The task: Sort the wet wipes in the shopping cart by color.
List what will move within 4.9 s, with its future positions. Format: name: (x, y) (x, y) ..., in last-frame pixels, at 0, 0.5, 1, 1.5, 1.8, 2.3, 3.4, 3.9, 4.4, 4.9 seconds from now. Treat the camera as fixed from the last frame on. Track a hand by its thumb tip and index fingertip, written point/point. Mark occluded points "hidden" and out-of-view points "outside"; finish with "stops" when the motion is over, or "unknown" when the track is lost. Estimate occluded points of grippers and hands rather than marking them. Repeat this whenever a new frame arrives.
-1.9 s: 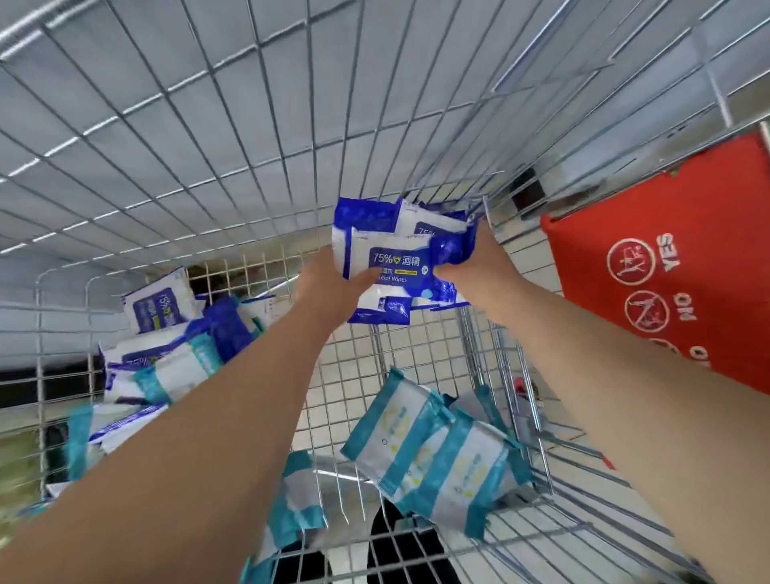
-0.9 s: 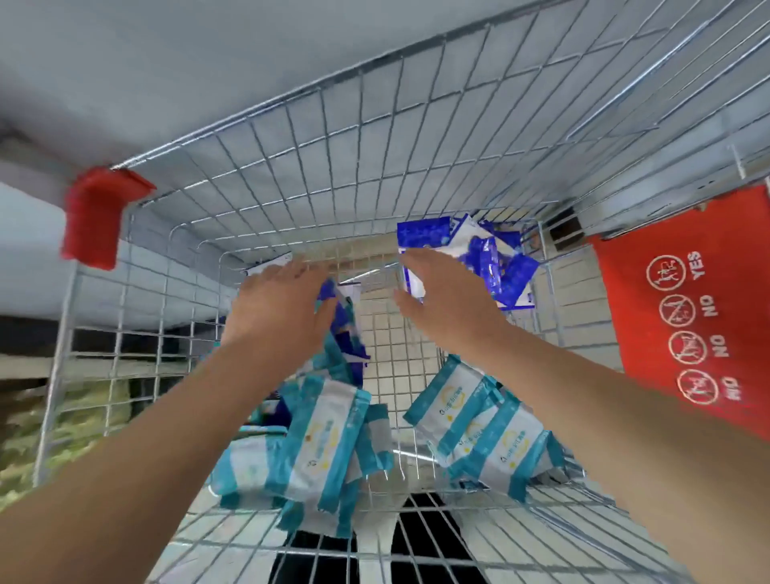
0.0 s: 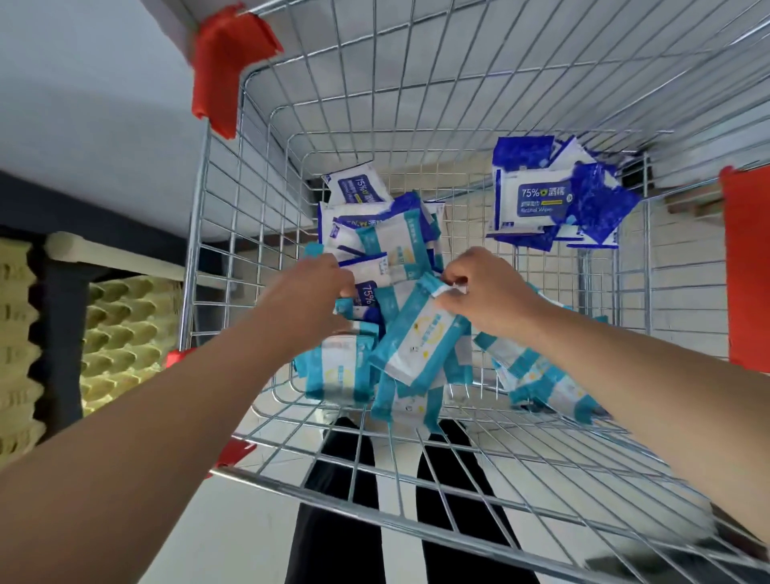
teal and white wipes pack: (421, 334) (410, 360) (468, 299) (623, 367) (620, 381) (626, 375) hidden hidden hidden hidden
teal and white wipes pack: (337, 365) (342, 370) (393, 312) (565, 358) (560, 374) (559, 387) hidden hidden hidden hidden
teal and white wipes pack: (438, 371) (438, 371) (438, 371) (438, 371) (438, 371) (438, 371) (558, 344) (542, 383) stops
teal and white wipes pack: hidden hidden hidden (426, 295) (426, 295) (426, 295) (426, 295) (426, 295) (426, 295) (409, 281)
left hand: (354, 321)/(351, 290) (343, 365)/(341, 325) (398, 277)/(386, 243) (557, 328)/(543, 301) (548, 353)/(530, 317) (470, 349)/(466, 325) (539, 335)/(545, 322) (546, 330)/(538, 324) (351, 305)/(346, 275) (331, 274)/(332, 243)
right hand: (438, 295)/(442, 298) (416, 337)/(416, 315) (476, 277)/(472, 267) (620, 349)/(618, 334) (607, 366)/(608, 330) (527, 348)/(511, 315) (632, 344)/(633, 339) (619, 328)/(625, 305) (431, 301)/(426, 260) (426, 258)/(434, 258)

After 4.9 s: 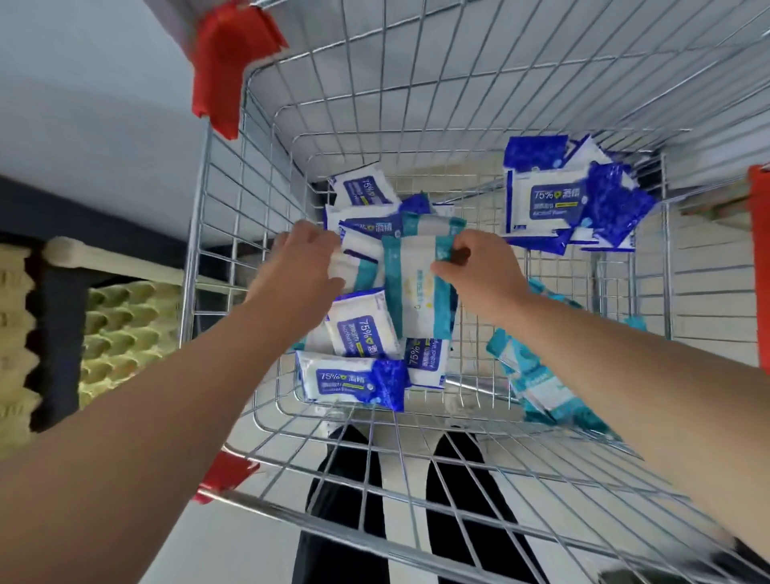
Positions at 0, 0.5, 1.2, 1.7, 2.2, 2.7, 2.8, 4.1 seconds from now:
teal and white wipes pack: (419, 287) (419, 281) (652, 383) (653, 420) (646, 425) stops
teal and white wipes pack: (349, 275) (349, 268) (573, 359) (591, 394) (581, 393) stops
blue alcohol wipes pack: hidden hidden (388, 328) (388, 328) (388, 328) (388, 328) (385, 336) (594, 172)
blue alcohol wipes pack: hidden hidden (442, 327) (442, 327) (442, 327) (442, 327) (428, 336) (666, 161)
left hand: (337, 280)/(338, 248) (342, 250)/(336, 242) (554, 338)/(550, 321) (586, 380)/(566, 350) (494, 298)/(483, 279) (381, 325)/(381, 284) (378, 329)/(372, 294) (573, 170)/(551, 176)
right hand: (436, 263)/(443, 262) (437, 258)/(443, 256) (651, 361)/(645, 325) (649, 396)/(663, 364) (565, 289)/(554, 249) (433, 326)/(445, 269) (432, 324)/(444, 273) (680, 171)/(672, 184)

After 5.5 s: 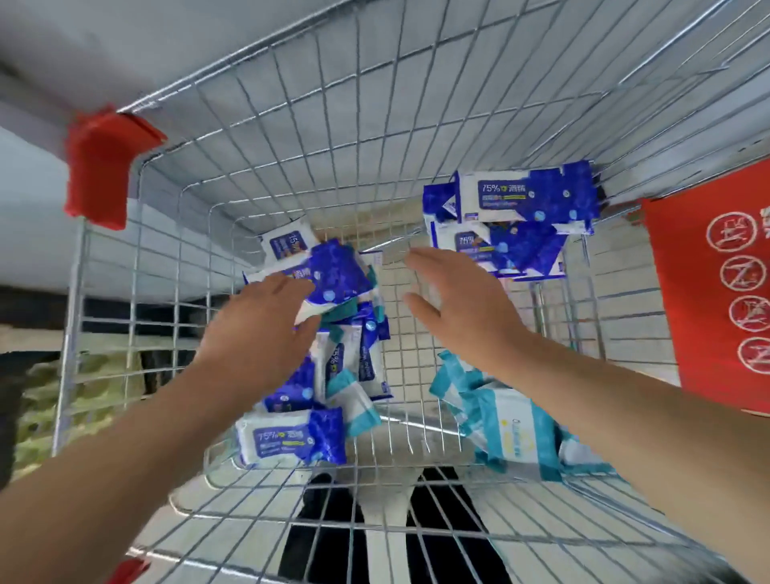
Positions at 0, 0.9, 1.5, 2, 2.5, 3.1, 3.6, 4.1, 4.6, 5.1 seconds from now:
blue alcohol wipes pack: (290, 437) (279, 433) (292, 310) (300, 297) (482, 239) (534, 182) stops
blue alcohol wipes pack: (298, 373) (284, 373) (339, 258) (340, 244) (551, 209) (578, 201) (575, 213) stops
teal and white wipes pack: hidden hidden (263, 390) (263, 390) (263, 390) (263, 390) (263, 390) (263, 390) (295, 377) (322, 361)
teal and white wipes pack: hidden hidden (332, 417) (332, 417) (332, 417) (332, 417) (332, 417) (332, 417) (334, 423) (383, 340)
left hand: (313, 318)/(308, 290) (262, 411)/(268, 374) (270, 294)/(254, 280) (279, 279)/(262, 258) (452, 215)/(421, 207) (524, 194)/(482, 183) (373, 259)/(365, 236) (273, 374)/(260, 324) (284, 358)/(281, 340) (295, 344)/(279, 334)
right hand: (411, 296)/(407, 261) (308, 362)/(309, 343) (359, 260)/(360, 236) (343, 263)/(353, 222) (550, 237)/(584, 190) (563, 230)/(561, 217) (478, 243)/(476, 206) (342, 332)/(344, 297) (348, 389)/(343, 372) (407, 304)/(401, 306)

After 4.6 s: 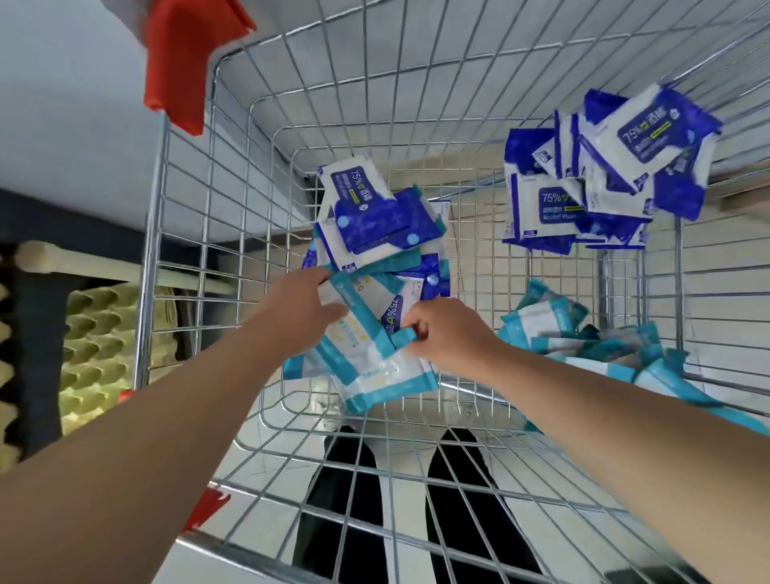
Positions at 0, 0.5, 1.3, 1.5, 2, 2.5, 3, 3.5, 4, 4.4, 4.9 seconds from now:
teal and white wipes pack: (353, 325) (377, 311) (351, 337) (350, 357) (360, 357) (333, 321) (569, 295) (612, 357) (596, 348) stops
teal and white wipes pack: (387, 376) (450, 294) (439, 311) (425, 326) (427, 332) (416, 328) (614, 356) (672, 429) (633, 389) stops
left hand: (345, 303)/(340, 285) (354, 291)/(334, 279) (340, 324)/(332, 310) (346, 336)/(327, 317) (356, 337)/(344, 318) (334, 317)/(326, 295) (594, 304)/(563, 296) (632, 385)/(584, 324) (552, 262)/(522, 240) (372, 188)/(344, 186) (367, 241)/(358, 212)
right hand: (408, 343)/(401, 325) (482, 259)/(473, 260) (465, 296)/(457, 284) (454, 311)/(446, 300) (455, 319)/(454, 311) (440, 327)/(438, 309) (643, 342)/(637, 331) (695, 419)/(701, 406) (620, 276)/(613, 229) (432, 200)/(433, 189) (426, 206)/(414, 198)

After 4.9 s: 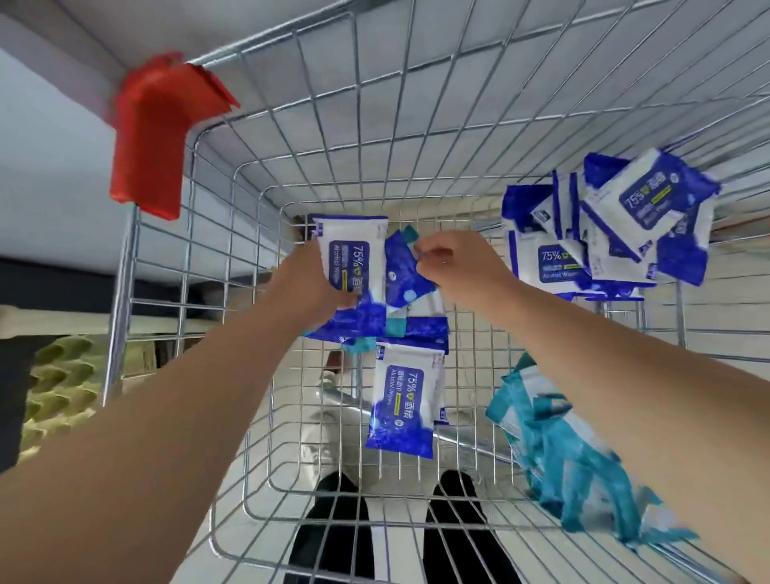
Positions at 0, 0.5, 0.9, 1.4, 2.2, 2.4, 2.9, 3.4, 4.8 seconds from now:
blue alcohol wipes pack: (351, 273) (372, 293) (560, 251) (664, 185) stops
blue alcohol wipes pack: (405, 272) (425, 298) (609, 276) (671, 222) hidden hidden hidden hidden hidden
teal and white wipes pack: hidden hidden (380, 273) (380, 273) (380, 273) (395, 274) (343, 285) (348, 313) (344, 307)
teal and white wipes pack: hidden hidden hidden hidden (418, 304) (418, 304) (407, 300) (406, 296) (422, 277)
left hand: (360, 303)/(351, 274) (385, 324)/(359, 279) (546, 272)/(499, 223) (639, 186)/(602, 157) (370, 333)/(346, 292) (379, 299)/(353, 248) (306, 309)/(307, 289) (362, 335)/(325, 303) (345, 307)/(342, 285)
right hand: (423, 266)/(410, 256) (403, 283)/(405, 272) (606, 249)/(597, 256) (674, 219)/(682, 203) (440, 368)/(450, 332) (429, 342)/(439, 306) (429, 300)/(428, 272) (432, 307)/(438, 276) (459, 298)/(446, 266)

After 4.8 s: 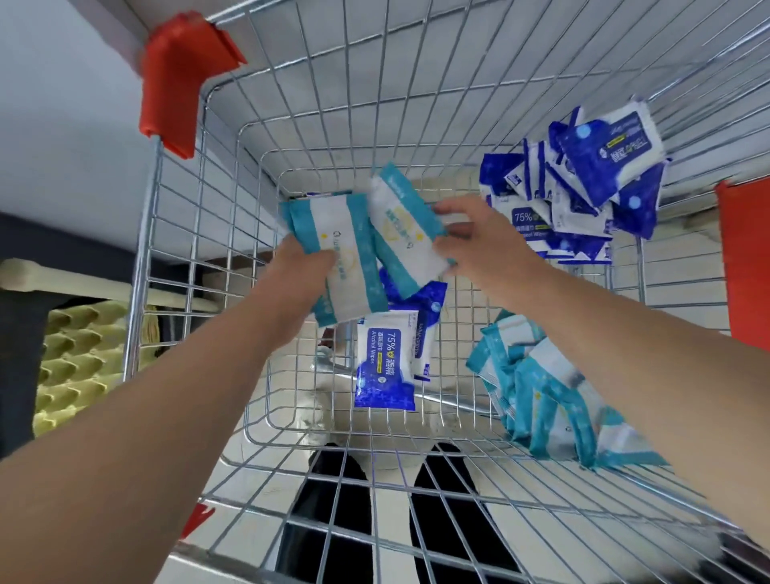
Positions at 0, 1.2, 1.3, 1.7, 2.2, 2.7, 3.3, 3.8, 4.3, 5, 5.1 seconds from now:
teal and white wipes pack: (337, 256) (626, 436) stops
teal and white wipes pack: (405, 229) (625, 380) (609, 385) stops
blue alcohol wipes pack: (386, 359) (386, 359) (386, 359) (386, 359) (371, 324) (344, 272) (453, 225) (635, 146) (653, 142) (672, 154) (672, 154)
blue alcohol wipes pack: hidden (425, 319) (425, 319) (425, 319) (413, 295) (402, 248) (559, 202) (740, 154) (700, 152) (736, 164) (737, 163)
blue alcohol wipes pack: (327, 229) (327, 229) (327, 229) (327, 229) (327, 229) (339, 214) (441, 243) (618, 142) (614, 132) (645, 144) (645, 144)
blue alcohol wipes pack: hidden (401, 252) (401, 252) (401, 252) (401, 252) (398, 298) (540, 281) (693, 208) (667, 196) hidden hidden
left hand: (337, 254)/(335, 236) (656, 419)/(617, 375) (630, 377)/(602, 357) (391, 326)/(362, 300) (374, 300)/(350, 281) (343, 257)/(313, 231) (443, 192)/(441, 207) (641, 132)/(591, 139) (624, 135)/(589, 152) (646, 197)/(606, 184) (648, 244)/(620, 226)
right hand: (438, 245)/(427, 217) (678, 401)/(670, 374) (664, 372)/(647, 329) (467, 309)/(461, 276) (439, 286)/(426, 284) (401, 268)/(434, 210) (558, 225)/(549, 223) (725, 189)/(732, 168) (694, 161)/(680, 152) (696, 210)/(702, 172) (705, 241)/(703, 202)

